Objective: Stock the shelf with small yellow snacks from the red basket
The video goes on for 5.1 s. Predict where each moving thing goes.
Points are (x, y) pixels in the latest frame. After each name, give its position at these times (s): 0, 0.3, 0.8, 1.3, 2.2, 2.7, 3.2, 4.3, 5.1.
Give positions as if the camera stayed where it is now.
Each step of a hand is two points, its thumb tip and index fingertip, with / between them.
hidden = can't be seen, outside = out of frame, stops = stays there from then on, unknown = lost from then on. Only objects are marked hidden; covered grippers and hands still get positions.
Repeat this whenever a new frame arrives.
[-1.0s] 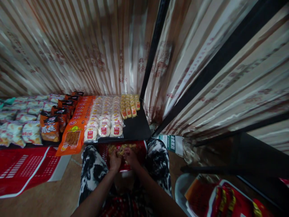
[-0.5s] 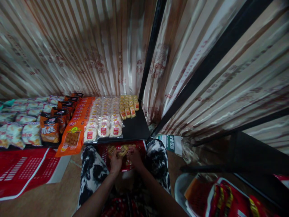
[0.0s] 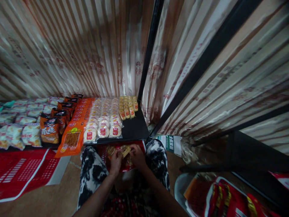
small yellow snack pack with red label: (126, 151) (128, 149) (128, 148) (130, 146) (134, 133) (136, 124) (140, 117) (138, 109) (137, 108)
right hand: (132, 153)/(130, 148) (133, 151)/(130, 146) (133, 148)/(132, 144) (134, 144)/(134, 141) (135, 130)/(134, 124) (138, 127)/(137, 123) (142, 120)/(141, 116) (140, 111)/(140, 109) (138, 114)/(139, 109)

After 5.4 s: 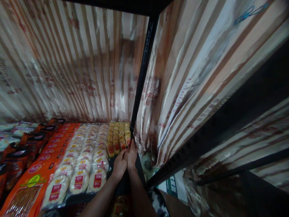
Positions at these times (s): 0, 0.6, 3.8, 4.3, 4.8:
left hand: (125, 155)/(127, 150) (129, 179)/(133, 174) unknown
right hand: (130, 147)/(132, 140) (134, 170)/(132, 158) unknown

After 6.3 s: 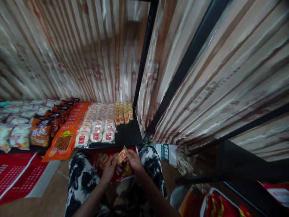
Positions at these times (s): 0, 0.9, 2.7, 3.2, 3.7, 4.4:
small yellow snack pack with red label: (122, 156) (122, 140) (119, 122) (119, 122) (119, 122) (118, 120)
left hand: (118, 156)/(119, 158) (123, 136)/(121, 134) (126, 128)/(125, 123) (124, 127)/(123, 123) (121, 124)/(119, 119) (117, 114)/(116, 113)
right hand: (124, 150)/(124, 153) (126, 146)/(125, 137) unknown

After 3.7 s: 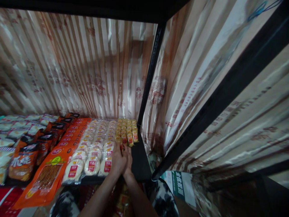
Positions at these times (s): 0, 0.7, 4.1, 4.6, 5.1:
small yellow snack pack with red label: hidden hidden hidden (120, 195) (121, 201)
left hand: (123, 150)/(120, 142) (118, 136)/(117, 134) (115, 203)/(116, 193) (116, 205)/(117, 190) (112, 210)/(114, 198)

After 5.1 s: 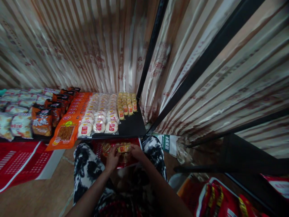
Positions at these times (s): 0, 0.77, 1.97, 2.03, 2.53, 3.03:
small yellow snack pack with red label: (124, 148) (123, 140) (130, 117) (130, 117) (127, 114) (127, 114)
left hand: (118, 153)/(120, 147) (124, 145)/(122, 142) (127, 122)/(125, 117) stops
right hand: (129, 148)/(128, 151) (126, 139)/(127, 136) (130, 120)/(133, 115) (130, 119)/(133, 115) (127, 117)/(128, 116) unknown

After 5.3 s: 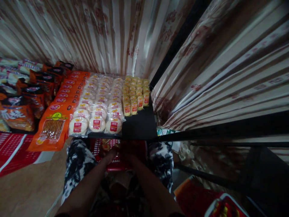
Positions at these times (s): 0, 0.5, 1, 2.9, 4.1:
small yellow snack pack with red label: hidden hidden (118, 146) (141, 152) (148, 120)

